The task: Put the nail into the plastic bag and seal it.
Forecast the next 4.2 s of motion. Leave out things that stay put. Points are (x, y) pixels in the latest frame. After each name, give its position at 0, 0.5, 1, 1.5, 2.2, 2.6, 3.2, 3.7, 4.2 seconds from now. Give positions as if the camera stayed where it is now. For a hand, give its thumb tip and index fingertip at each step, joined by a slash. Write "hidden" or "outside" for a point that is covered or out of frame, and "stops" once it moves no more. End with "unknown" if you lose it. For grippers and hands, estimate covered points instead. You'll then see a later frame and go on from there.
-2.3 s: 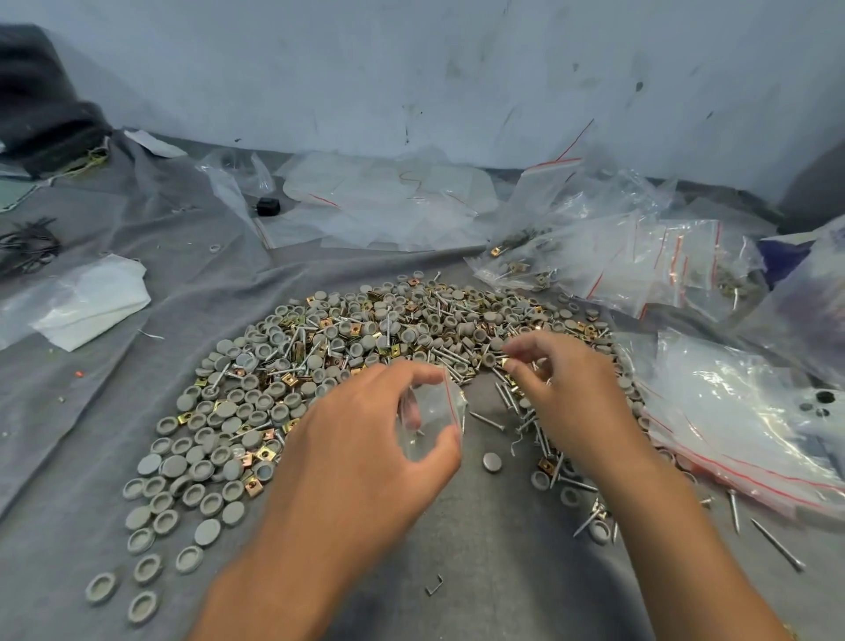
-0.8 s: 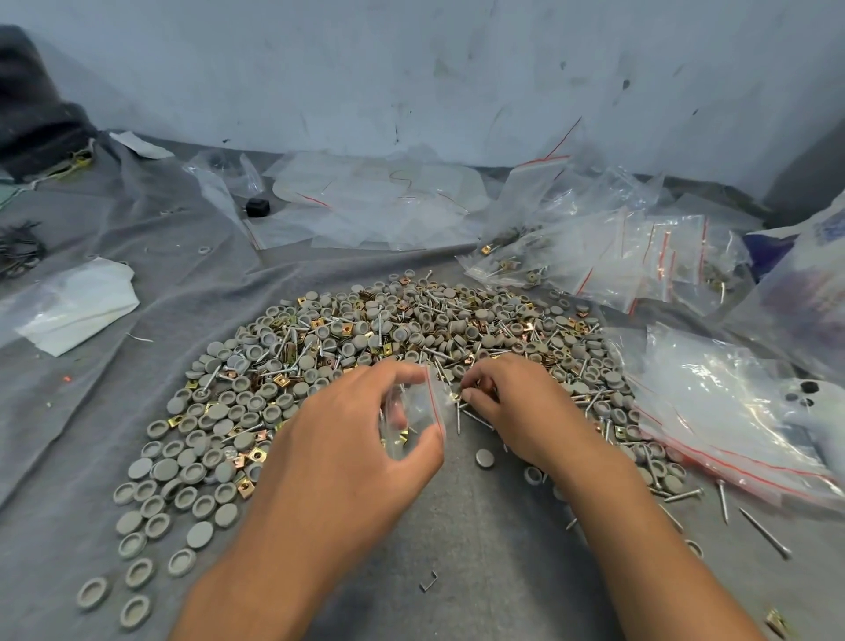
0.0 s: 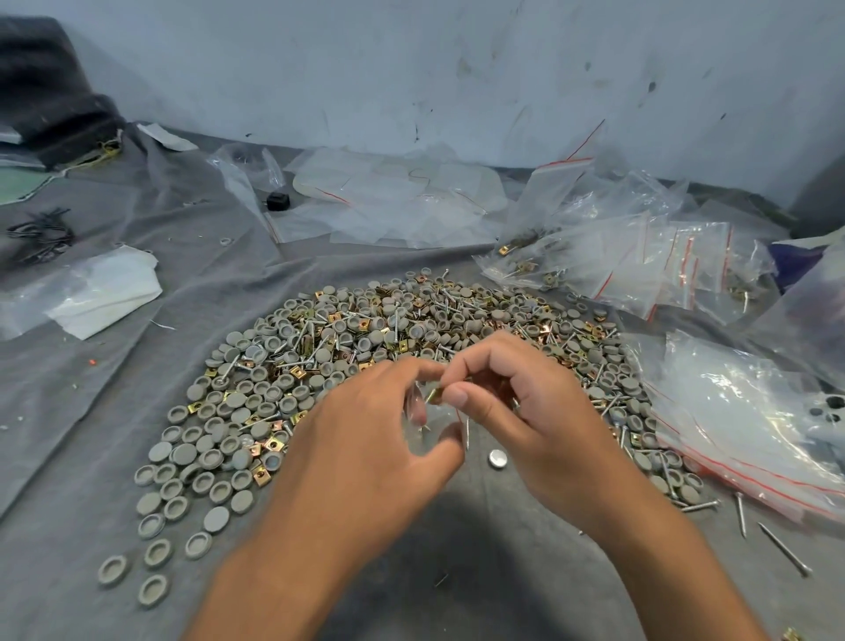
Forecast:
clear zip bag with red strip: (436, 423) (437, 410) (436, 407) (437, 409) (440, 410) (431, 426) (435, 404) stops
few steel nails: hidden (495, 417) (490, 413) (494, 415) (494, 343) (441, 399) hidden hidden hidden
left hand: (469, 430)/(459, 386) (470, 427)/(459, 373) (468, 431)/(459, 368) (468, 430)/(461, 368) (472, 432)/(461, 373) (467, 434)/(456, 403) (466, 423)/(460, 365) stops
right hand: (441, 387)/(441, 391) (485, 354)/(494, 353) (492, 412)/(486, 404) (498, 406)/(497, 402) (483, 352)/(465, 331) (436, 410)/(421, 403) (546, 362)/(547, 354) (517, 416)/(520, 402) (510, 382)/(512, 378)

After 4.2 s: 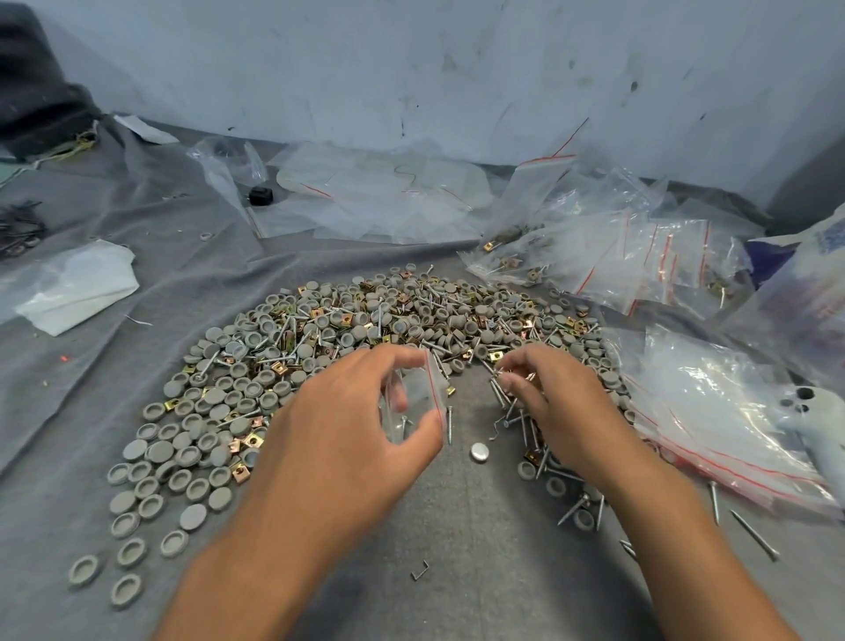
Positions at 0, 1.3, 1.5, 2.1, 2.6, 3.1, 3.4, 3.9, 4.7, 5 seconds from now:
clear zip bag with red strip: (413, 399) (412, 417) (414, 416) (403, 387) (391, 406) (353, 406) (336, 390) (318, 388) (338, 407) (403, 397)
few steel nails: (508, 379) (420, 366) (418, 388) (402, 404) (372, 409) (343, 415) (303, 375) (289, 360) hidden hidden
grey plastic cap: (479, 452) (479, 452) (479, 452) (479, 452) (518, 467) (521, 458) hidden hidden (445, 399) (417, 397)
left hand: (447, 417)/(441, 351) (460, 419)/(438, 389) (451, 424)/(442, 393) (432, 404)/(431, 346) (408, 434)/(403, 360) (358, 434)/(378, 359) (343, 380)/(341, 339) (322, 364)/(323, 330) (361, 418)/(373, 350) (388, 421)/(433, 349)
right hand: (493, 376)/(494, 372) (413, 383)/(401, 372) (411, 399)/(404, 380) (506, 377)/(504, 371) (501, 471)/(499, 455) (521, 458)/(505, 453) (491, 432)/(478, 422) (474, 428)/(461, 415) (450, 392)/(454, 360) (425, 392)/(427, 345)

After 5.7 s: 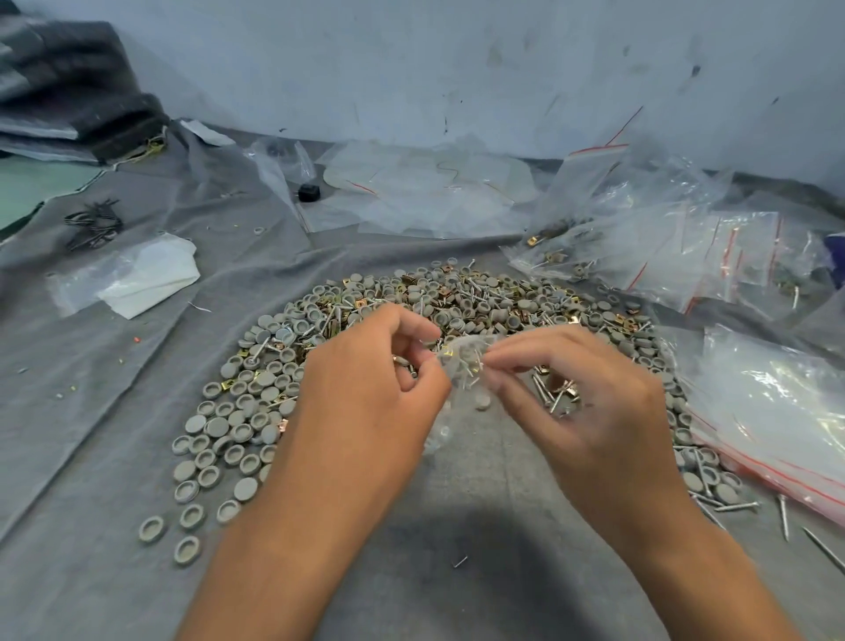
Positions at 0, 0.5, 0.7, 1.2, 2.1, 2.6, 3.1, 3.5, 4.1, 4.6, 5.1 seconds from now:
clear zip bag with red strip: (453, 381) (400, 355) (391, 349) (383, 357) (352, 330) (303, 318) (349, 328) (406, 370) (451, 382) (474, 398) (472, 387)
grey plastic cap: (365, 451) (365, 451) (365, 451) (331, 474) hidden hidden hidden hidden hidden hidden hidden
grey plastic cap: hidden hidden hidden hidden hidden (353, 424) (426, 462) (435, 457) hidden hidden hidden
left hand: (443, 359)/(447, 342) (393, 307)/(398, 313) (370, 287)/(374, 293) (369, 307)/(374, 309) (308, 263)/(316, 264) (270, 259)/(281, 265) (333, 282)/(338, 288) (393, 314)/(396, 318) (451, 342)/(455, 344) (469, 340)/(457, 331) (447, 344)/(447, 333)
right hand: (488, 367)/(489, 358) (474, 398)/(472, 392) (460, 408)/(451, 397) (343, 472)/(333, 458) (466, 326)/(453, 351) (346, 435)/(340, 414) (429, 435)/(415, 424) (429, 465)/(429, 456) (470, 365)/(471, 338) (514, 339)/(509, 351) (517, 330)/(511, 341)

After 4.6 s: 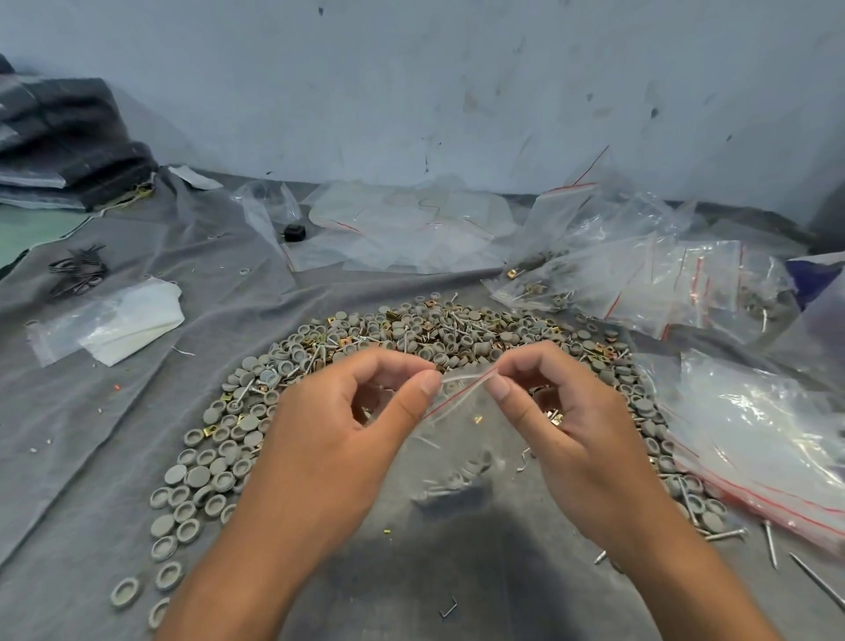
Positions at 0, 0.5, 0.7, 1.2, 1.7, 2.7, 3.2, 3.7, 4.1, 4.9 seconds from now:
clear zip bag with red strip: (454, 439) (454, 425) (454, 424) (460, 438) (465, 444) (462, 452) (462, 450) (485, 428) (488, 421) (494, 426)
left hand: (446, 383)/(436, 372) (425, 386)/(425, 374) (427, 381)/(427, 369) (457, 399)/(447, 361) (477, 404)/(457, 356) (462, 405)/(402, 391) (481, 408)/(389, 410) (452, 410)/(416, 380) (456, 400)/(412, 378) (457, 406)/(414, 368)
right hand: (491, 378)/(488, 389) (494, 369)/(489, 379) (498, 376)/(488, 380) (481, 390)/(470, 389) (477, 388)/(468, 397) (467, 401)/(455, 403) (465, 403)/(459, 415) (500, 382)/(491, 390) (512, 364)/(502, 381) (509, 377)/(494, 390)

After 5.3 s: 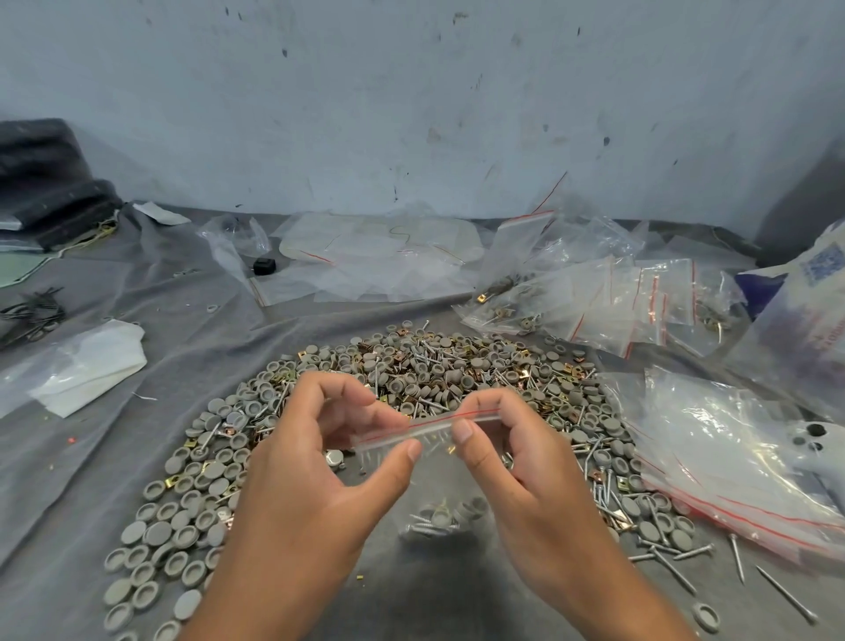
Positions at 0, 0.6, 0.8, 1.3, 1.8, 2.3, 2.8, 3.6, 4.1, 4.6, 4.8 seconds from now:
clear zip bag with red strip: (438, 478) (427, 487) (427, 494) (429, 491) (442, 482) (495, 280) stops
clear zip bag with red strip: hidden hidden hidden hidden hidden hidden (707, 437) (459, 400) (391, 377) (419, 432) (426, 454)
left hand: (423, 452)/(379, 409) (423, 450)/(376, 423) (425, 451)/(377, 427) (432, 445)/(367, 408) (424, 464)/(370, 395) (381, 406)/(368, 370) (405, 411)/(395, 380) (411, 408)/(435, 418) (365, 385)/(368, 379) (376, 436)/(417, 452) (406, 437)/(429, 443)
right hand: (455, 421)/(446, 424) (443, 433)/(433, 432) (425, 442)/(422, 436) (431, 436)/(426, 440) (460, 409)/(451, 411) (662, 315)/(667, 312) (692, 478)/(684, 458) (452, 432)/(465, 414) (567, 467)/(556, 454) (644, 482)/(606, 432) (636, 479)/(592, 439)

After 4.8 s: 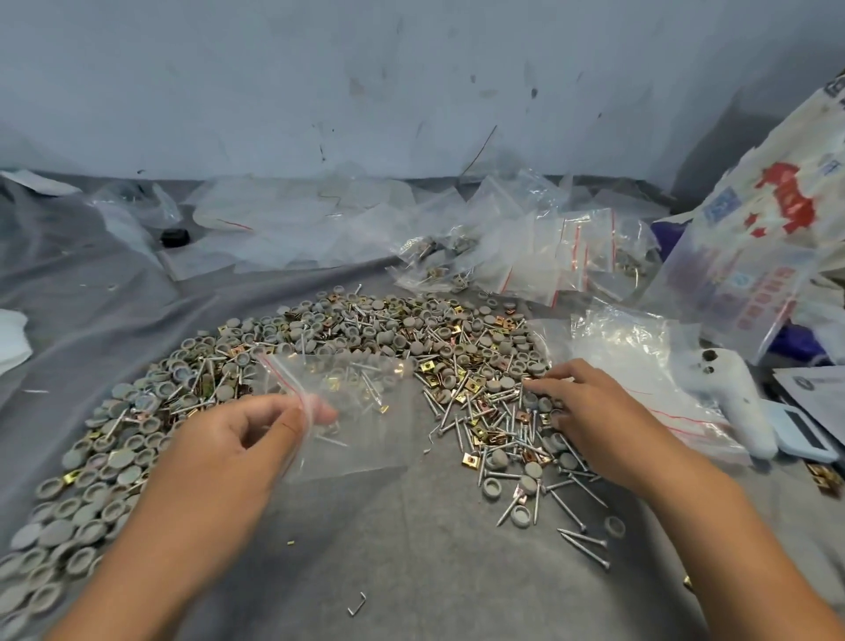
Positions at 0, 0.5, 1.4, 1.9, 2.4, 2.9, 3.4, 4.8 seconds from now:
clear zip bag with red strip: (337, 412) (315, 371) (342, 391) (369, 400) (366, 426) (364, 424) (367, 425) (403, 391)
few grey plastic caps: hidden hidden (556, 411) (432, 378) (381, 400) (361, 414) (358, 449) hidden
left hand: (314, 398)/(339, 401) (327, 397)/(325, 404) (371, 428)/(351, 412) (398, 427)/(376, 384) (399, 439)/(398, 390) (389, 438)/(394, 392) (393, 438)/(393, 385) (383, 411)/(433, 387)
right hand: (558, 416)/(518, 384) (546, 410)/(541, 413) (547, 422)/(548, 407) (421, 398)/(429, 367) (380, 421)/(389, 380) (376, 420)/(375, 404) (358, 426)/(397, 406) (572, 471)/(562, 448)

